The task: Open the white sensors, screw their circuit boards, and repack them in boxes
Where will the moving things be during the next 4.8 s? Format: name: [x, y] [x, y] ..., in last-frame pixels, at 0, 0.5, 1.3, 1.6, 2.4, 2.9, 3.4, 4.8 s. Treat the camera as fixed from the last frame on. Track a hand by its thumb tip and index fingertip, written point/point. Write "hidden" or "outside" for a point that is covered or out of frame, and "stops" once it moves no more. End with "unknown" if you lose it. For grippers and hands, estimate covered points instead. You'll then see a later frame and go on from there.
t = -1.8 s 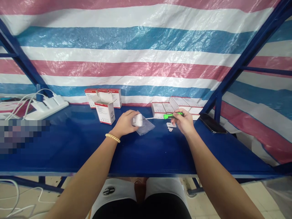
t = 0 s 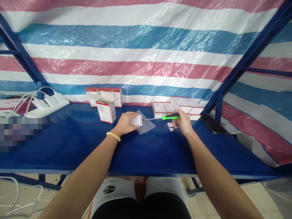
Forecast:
green and black screwdriver: [165, 118] [165, 118] [165, 116] [165, 117] [166, 118] [165, 118] [165, 118] [169, 114]

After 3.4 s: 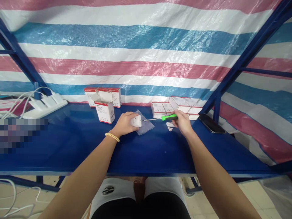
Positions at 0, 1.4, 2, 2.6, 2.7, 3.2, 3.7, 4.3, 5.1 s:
green and black screwdriver: [164, 118] [168, 114] [175, 115] [170, 119] [169, 119] [177, 115] [177, 114] [168, 116] [166, 119]
white sensor body with circuit board: [136, 122] [137, 121] [140, 126] [142, 129] [142, 129] [130, 122] [139, 129] [136, 126] [145, 124]
white sensor cover: hidden hidden hidden hidden hidden hidden hidden [136, 124] [145, 123]
clear plastic bag: [146, 125] [146, 125] [146, 125] [146, 125] [146, 125] [139, 115] [148, 126] [142, 121] [135, 113]
left hand: [139, 128]/[139, 115] [139, 128]/[139, 115] [140, 132]/[145, 121] [148, 126]/[147, 127] [147, 124]/[146, 126] [157, 128]/[153, 128] [154, 122]/[150, 119] [137, 133]/[136, 123] [145, 132]/[147, 116]
right hand: [173, 112]/[173, 113] [175, 112]/[177, 111] [185, 111]/[188, 114] [178, 112]/[182, 115] [179, 112]/[183, 115] [186, 112]/[188, 114] [186, 111]/[188, 114] [174, 111]/[178, 112] [172, 115]/[172, 114]

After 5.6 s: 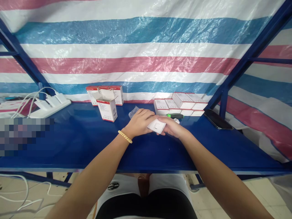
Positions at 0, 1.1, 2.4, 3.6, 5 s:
white sensor body with circuit board: [156, 127] [156, 131] [158, 134] [155, 133] [156, 133]
white sensor cover: [156, 125] [156, 128] [157, 127] [159, 122] [127, 112]
left hand: [157, 128]/[158, 117] [146, 115]/[142, 119] [153, 138]/[157, 119] [153, 113]/[150, 117] [147, 127]/[150, 125]
right hand: [157, 117]/[152, 121] [159, 137]/[154, 125] [156, 133]/[153, 123] [163, 115]/[162, 111] [159, 124]/[158, 126]

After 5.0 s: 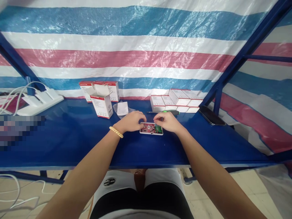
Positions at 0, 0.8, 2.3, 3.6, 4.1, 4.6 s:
left hand: [143, 123]/[146, 122] [146, 135]/[145, 125] [146, 136]/[146, 125] [146, 135]/[149, 124] stops
right hand: [155, 121]/[154, 122] [156, 123]/[153, 124] [173, 112]/[171, 110] [178, 101]/[179, 93] [181, 99]/[181, 90] [181, 101]/[181, 91]

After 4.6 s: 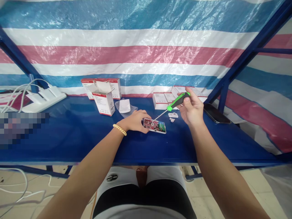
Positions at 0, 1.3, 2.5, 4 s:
green and black screwdriver: [171, 107] [156, 103] [154, 104] [155, 105]
right hand: [185, 98]/[185, 87] [165, 88]/[159, 79] [159, 91]/[156, 83] [159, 91]/[156, 80]

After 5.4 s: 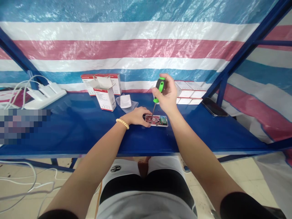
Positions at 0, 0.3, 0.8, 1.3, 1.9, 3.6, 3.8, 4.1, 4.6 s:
green and black screwdriver: [157, 97] [157, 97] [158, 97] [157, 96] [158, 97] [198, 87] [187, 93] [177, 100] [180, 102]
left hand: [150, 126]/[152, 117] [150, 126]/[152, 117] [150, 126]/[152, 116] [150, 126]/[153, 115] [150, 125]/[153, 114] [147, 104]/[147, 106] [147, 107]/[147, 108] [147, 109]/[147, 111] [155, 110]/[155, 112]
right hand: [157, 87]/[158, 72] [163, 84]/[159, 70] [156, 85]/[161, 68] [154, 86]/[160, 70] [155, 84]/[160, 68] [215, 71]/[221, 56] unknown

